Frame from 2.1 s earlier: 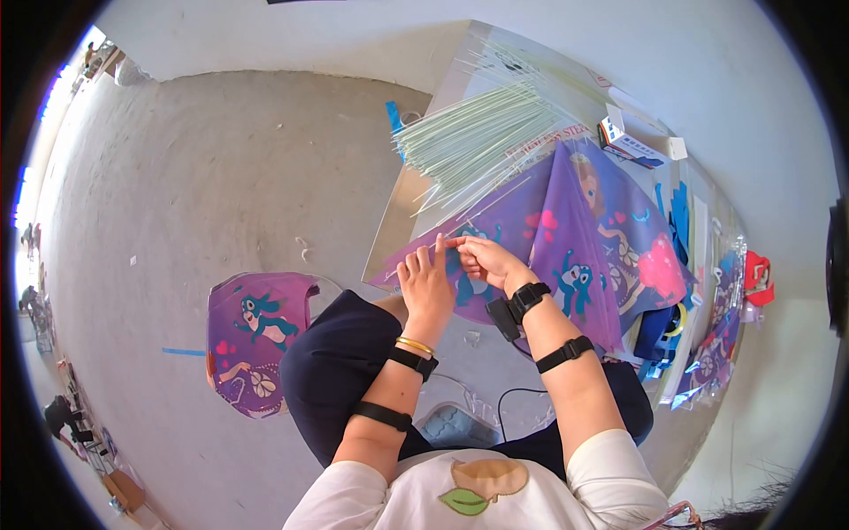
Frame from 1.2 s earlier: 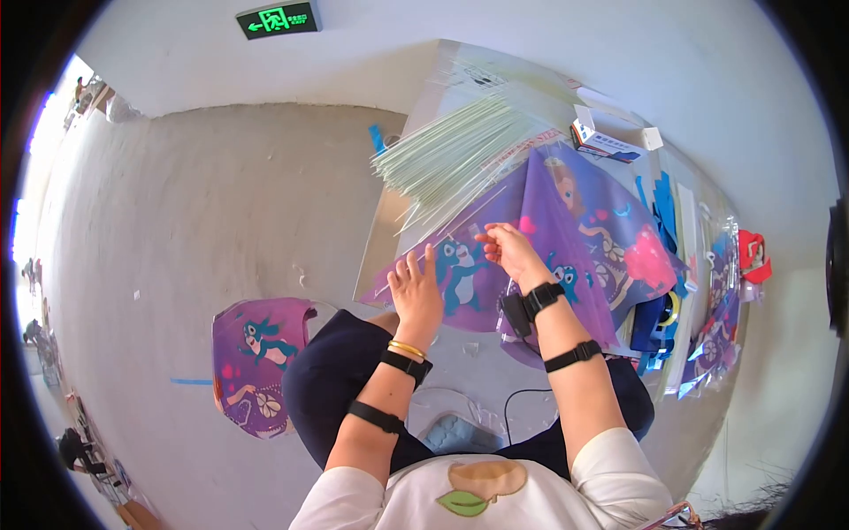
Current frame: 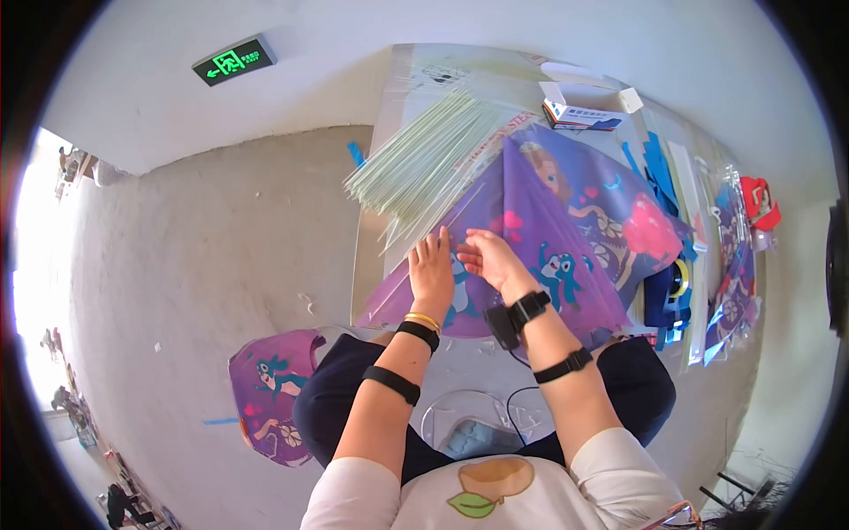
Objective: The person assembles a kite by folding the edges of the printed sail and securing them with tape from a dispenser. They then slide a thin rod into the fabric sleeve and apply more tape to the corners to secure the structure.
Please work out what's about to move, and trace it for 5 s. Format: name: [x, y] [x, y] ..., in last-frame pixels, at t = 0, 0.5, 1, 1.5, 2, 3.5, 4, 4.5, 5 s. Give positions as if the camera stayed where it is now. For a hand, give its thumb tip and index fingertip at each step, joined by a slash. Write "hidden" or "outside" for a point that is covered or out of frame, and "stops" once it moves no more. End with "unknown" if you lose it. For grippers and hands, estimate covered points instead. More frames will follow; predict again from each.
thin pale rod: [424, 244] [432, 244] [430, 243] [422, 247] hidden [440, 257] [441, 250] stops
left hand: [442, 258]/[442, 227] [409, 253]/[406, 224] [391, 310]/[369, 298] [371, 310]/[355, 302] [549, 395]/[551, 379] [497, 351]/[491, 321] [491, 354]/[486, 327] [475, 338]/[465, 310] [452, 304]/[440, 279]
right hand: [468, 238]/[464, 235] [531, 344]/[520, 336] [550, 385]/[540, 380] [560, 407]/[550, 403] [556, 366]/[550, 365] [450, 251]/[457, 251] [449, 241]/[456, 241] stops

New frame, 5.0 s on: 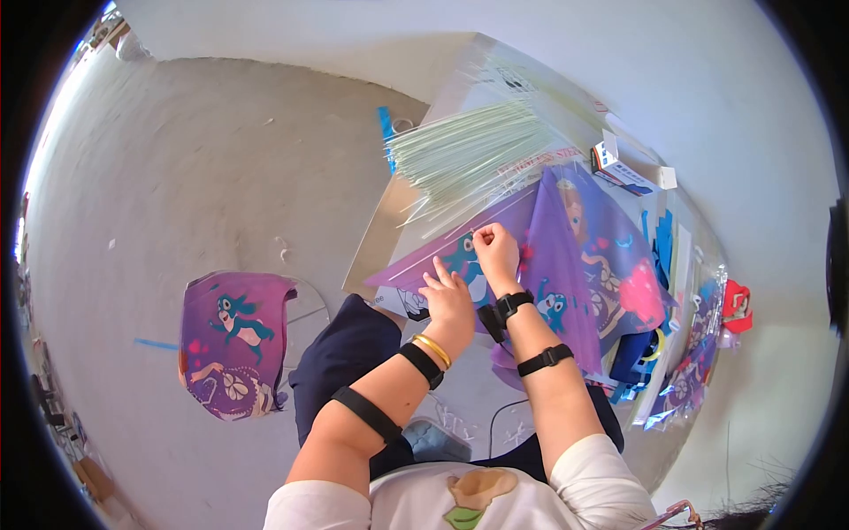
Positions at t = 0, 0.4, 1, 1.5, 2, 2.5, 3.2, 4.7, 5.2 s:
thin pale rod: [460, 238] [460, 234] [460, 235] [458, 236] [459, 236] [458, 234] [471, 224] stops
left hand: [457, 301]/[451, 272] [452, 295]/[444, 269] [451, 295]/[446, 269] [452, 294]/[446, 269] [458, 305]/[443, 272] [452, 295]/[446, 270] [468, 309]/[457, 276] [545, 329]/[560, 300] [547, 331]/[564, 303]
right hand: [476, 233]/[480, 237] [476, 232]/[480, 236] [474, 233]/[478, 237] [473, 232]/[479, 236] [473, 232]/[479, 236] [479, 224]/[475, 213] [574, 304]/[571, 296] [654, 441]/[653, 436] [652, 424]/[652, 419]

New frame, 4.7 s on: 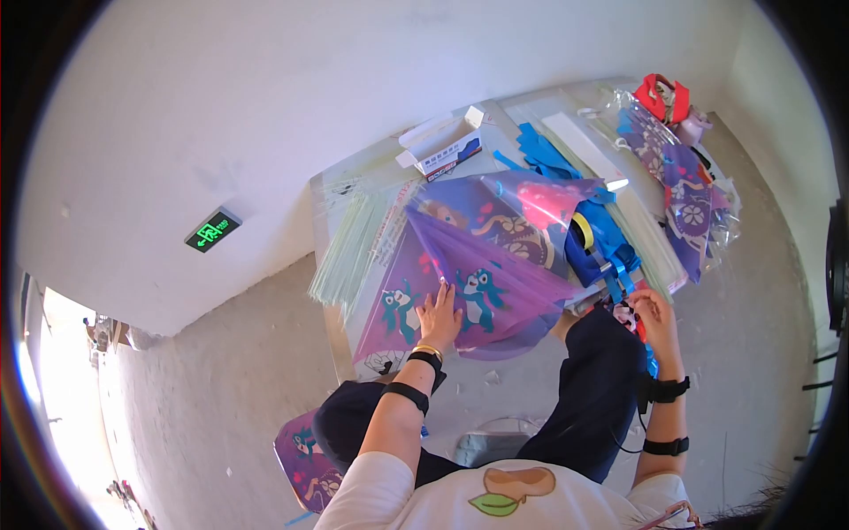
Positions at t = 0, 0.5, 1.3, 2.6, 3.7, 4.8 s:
strip of clear tape: hidden hidden [599, 248] [642, 331] [640, 339] [378, 308]
left hand: [460, 311]/[451, 285] [461, 311]/[454, 284] [551, 300]/[564, 273] [597, 291]/[609, 272] [605, 289]/[603, 291] [352, 364]/[354, 367]
right hand: [638, 301]/[633, 298] [630, 288]/[627, 283] [605, 251]/[607, 254] [674, 383]/[674, 384] [672, 385]/[673, 385] [414, 246]/[412, 246]

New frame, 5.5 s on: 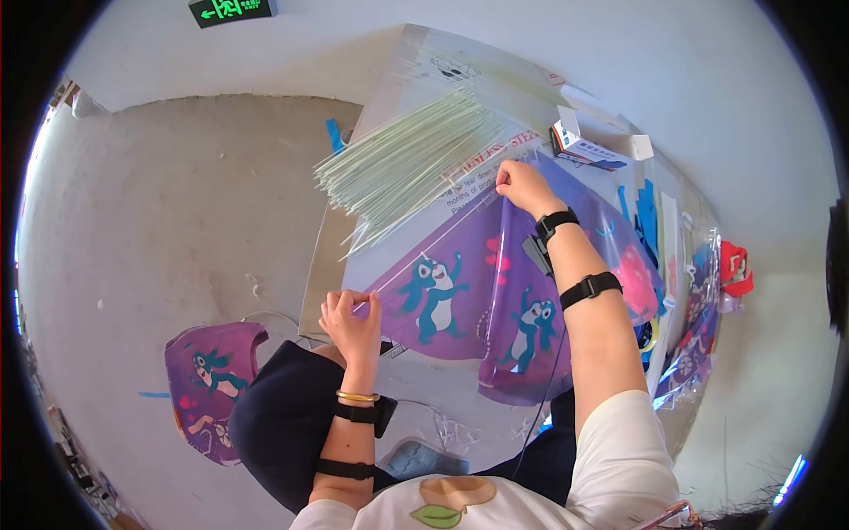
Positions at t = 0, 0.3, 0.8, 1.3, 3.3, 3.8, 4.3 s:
right hand: [498, 188]/[501, 183] [493, 187]/[496, 183] [492, 188]/[494, 186] [492, 187]/[492, 186] [489, 217]/[474, 200] [458, 247]/[443, 232] [458, 241]/[444, 226]

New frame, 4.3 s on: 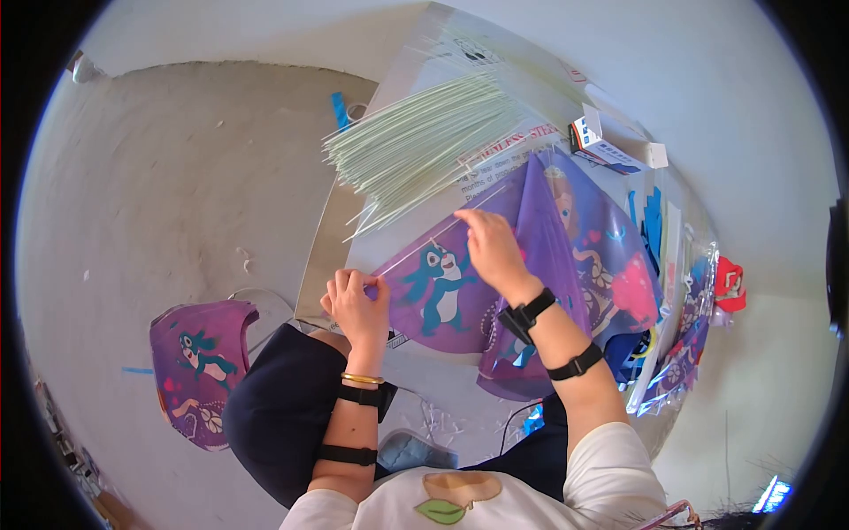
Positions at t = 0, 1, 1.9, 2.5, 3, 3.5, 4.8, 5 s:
purple printed kite sail: [537, 262] [537, 262] [537, 262] [546, 287] [540, 268] [539, 272] [531, 274] [532, 274]
left hand: [379, 281]/[371, 285] [381, 285]/[372, 290] [419, 321]/[402, 283] [366, 373]/[346, 340] [392, 354]/[372, 303] [381, 341]/[370, 308] [379, 348]/[372, 317] [381, 350]/[371, 320]
right hand: [474, 231]/[461, 214] [429, 270]/[415, 254] [425, 278]/[412, 262] [416, 319]/[405, 309] [374, 281]/[371, 281] [368, 285]/[366, 285] [448, 247]/[443, 245] [460, 237]/[456, 234]

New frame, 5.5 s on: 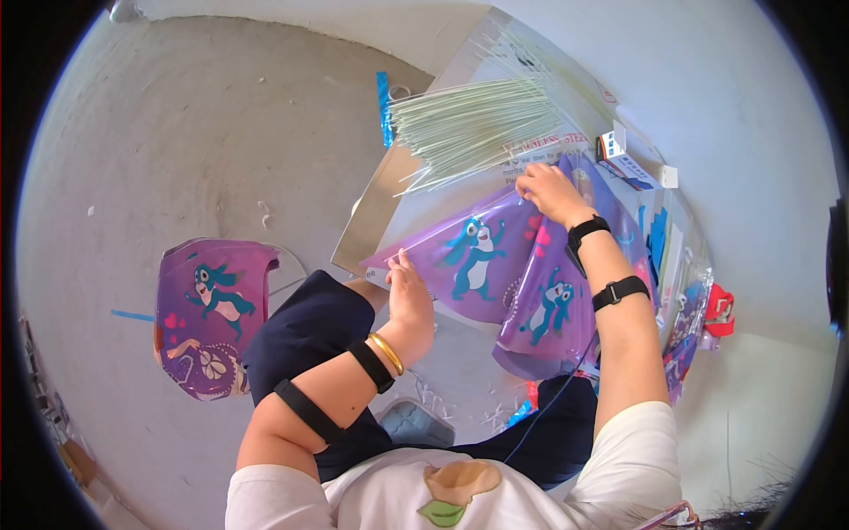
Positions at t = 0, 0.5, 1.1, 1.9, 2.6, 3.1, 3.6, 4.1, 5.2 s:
left hand: [412, 304]/[407, 274] [415, 296]/[415, 263] [420, 298]/[411, 254] [419, 300]/[411, 255] [420, 300]/[411, 255] [425, 295]/[416, 255] [416, 245]/[413, 232] [417, 243]/[411, 236] [395, 247]/[409, 242]
right hand: [525, 197]/[524, 194] [503, 200]/[503, 196] [484, 203]/[482, 202] [429, 239]/[427, 236] [485, 213]/[480, 210] [433, 253]/[437, 250] [470, 274]/[474, 271] [478, 277]/[482, 274] [479, 281]/[486, 280]

